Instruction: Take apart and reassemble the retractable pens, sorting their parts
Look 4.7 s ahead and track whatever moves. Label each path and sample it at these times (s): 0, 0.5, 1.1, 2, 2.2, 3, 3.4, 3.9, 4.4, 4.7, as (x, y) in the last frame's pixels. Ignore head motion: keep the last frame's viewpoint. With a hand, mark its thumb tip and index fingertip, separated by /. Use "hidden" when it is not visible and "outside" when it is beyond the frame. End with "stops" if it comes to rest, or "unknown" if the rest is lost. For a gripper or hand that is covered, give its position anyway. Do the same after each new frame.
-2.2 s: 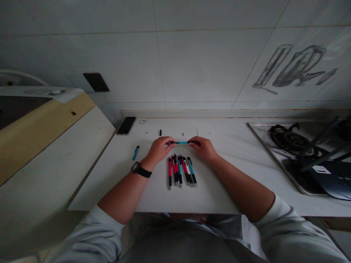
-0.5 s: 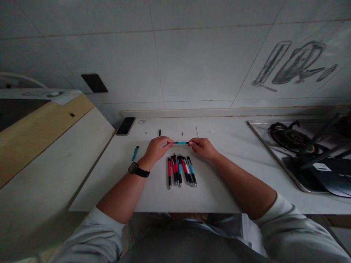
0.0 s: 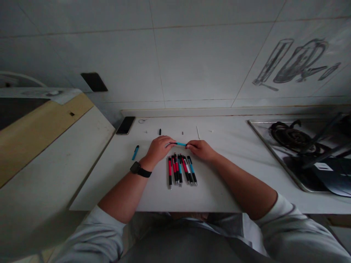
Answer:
blue pen barrel with black clip: (179, 144) (179, 142) (178, 142) (178, 145) (178, 145) (174, 144) (173, 145) (148, 133) (143, 152) (142, 155)
left hand: (176, 145)/(177, 144) (176, 144)/(176, 143) (176, 144)/(176, 143) (176, 146)/(177, 145) (177, 146)/(177, 145) (172, 143)/(174, 143) (172, 145)/(174, 143) (145, 132)/(143, 131) (143, 144)/(143, 145) (148, 147)/(147, 148)

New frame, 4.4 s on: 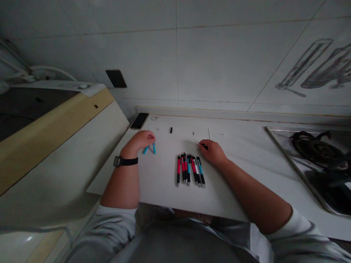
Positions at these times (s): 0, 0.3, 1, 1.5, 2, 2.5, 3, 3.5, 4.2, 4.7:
blue pen barrel with black clip: (154, 148) (153, 150) (150, 149) stops
black pen grip: (205, 146) (205, 147) (205, 146) (205, 146) (201, 143) (193, 145) (181, 133) (181, 134) (182, 135) (183, 137)
white ink refill: (196, 142) (196, 142) (196, 142) (196, 142) (196, 138) (194, 134) (181, 126) (180, 127) (181, 128) (183, 129)
left hand: (154, 140)/(154, 141) (159, 144)/(157, 144) (154, 144)/(154, 142) (150, 144)/(151, 142) (160, 138)/(160, 135) (194, 150)/(193, 149) (183, 139)/(182, 138) (182, 139)/(181, 140) (183, 141)/(181, 140) (184, 142)/(182, 142)
right hand: (200, 146)/(198, 146) (200, 146)/(198, 146) (200, 146)/(198, 147) (200, 146)/(198, 147) (198, 142)/(196, 143) (193, 140)/(192, 138) (192, 143)/(190, 142) (202, 137)/(198, 136) (228, 135)/(226, 134) (227, 135)/(226, 134)

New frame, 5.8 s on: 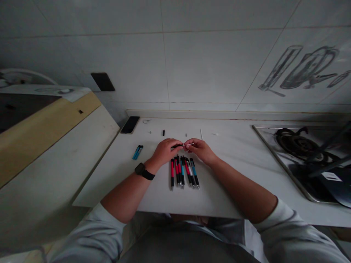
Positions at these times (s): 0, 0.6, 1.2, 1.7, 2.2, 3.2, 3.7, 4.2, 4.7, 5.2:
black pen grip: (177, 146) (173, 144) (173, 145) (174, 146) (174, 146) (169, 141) stops
white ink refill: (187, 145) (193, 141) (208, 127) (203, 135) (202, 136) hidden hidden hidden hidden hidden
left hand: (182, 148)/(183, 146) (179, 145)/(180, 145) (178, 145)/(178, 146) (178, 146)/(179, 146) (178, 146)/(179, 147) (175, 139)/(176, 140) (177, 142)/(177, 142) stops
right hand: (186, 146)/(185, 146) (191, 141)/(190, 141) (208, 123)/(207, 121) (201, 133)/(204, 132) (201, 133)/(203, 131) (184, 130)/(184, 130) (189, 133)/(189, 133) (191, 134)/(188, 134) (190, 134)/(187, 131) (191, 133)/(188, 130)

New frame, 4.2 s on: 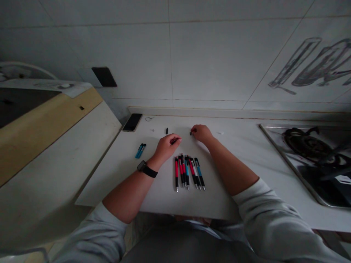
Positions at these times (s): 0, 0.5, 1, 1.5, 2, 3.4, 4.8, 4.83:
black pen grip: (174, 141) (174, 141) (174, 141) (176, 142) (176, 143) (181, 146) (186, 142) (186, 142)
left hand: (180, 140)/(181, 140) (181, 141)/(181, 141) (181, 142)/(182, 140) (183, 144)/(183, 141) (183, 145)/(183, 142) (187, 147)/(188, 146) (182, 141)/(180, 148) (182, 141)/(180, 148)
right hand: (194, 133)/(191, 132) (194, 132)/(191, 130) (194, 131)/(191, 129) (197, 137)/(193, 131) (194, 136)/(191, 130) (186, 150)/(185, 149) (189, 144)/(188, 144) (189, 144)/(188, 143)

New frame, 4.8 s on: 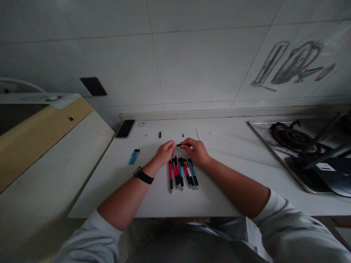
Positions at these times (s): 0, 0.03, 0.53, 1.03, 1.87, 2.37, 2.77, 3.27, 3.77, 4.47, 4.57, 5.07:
black pen grip: (179, 145) (179, 145) (178, 144) (179, 144) (180, 145) (180, 145) (180, 146) (180, 146) (164, 134) (161, 134) stops
silver pen tip cone: (175, 145) (175, 145) hidden hidden (147, 131) (148, 134) (147, 135) (147, 135) hidden hidden hidden hidden
left hand: (175, 144)/(174, 151) (175, 144)/(174, 150) (174, 143)/(173, 149) (174, 144)/(174, 149) (146, 132)/(147, 133) (147, 135)/(149, 137) (145, 136)/(148, 135) (175, 151)/(182, 141) (165, 140)/(166, 132) (161, 139)/(163, 132) stops

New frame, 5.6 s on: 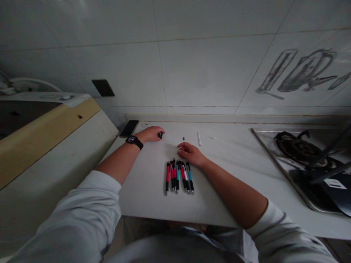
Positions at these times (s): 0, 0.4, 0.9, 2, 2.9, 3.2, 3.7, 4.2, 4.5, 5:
blue retractable pen with black grip: (190, 178) (190, 178) (190, 178) (190, 178) (190, 178) (190, 178) (190, 178) (190, 178) (193, 174) (186, 157)
left hand: (159, 139)/(165, 134) (158, 140)/(164, 135) (156, 139)/(163, 135) (162, 141)/(168, 133) (163, 141)/(168, 134) (163, 141)/(168, 134) (164, 140)/(168, 132) (178, 149)/(179, 149) (185, 159)/(187, 158) (186, 161)/(188, 157)
right hand: (178, 152)/(178, 149) (178, 153)/(178, 149) (179, 153)/(178, 149) (178, 153)/(177, 150) (178, 153)/(177, 151) (178, 153)/(177, 151) (179, 152)/(178, 151) (188, 163)/(188, 160) (192, 162)/(190, 158) (191, 160)/(189, 157)

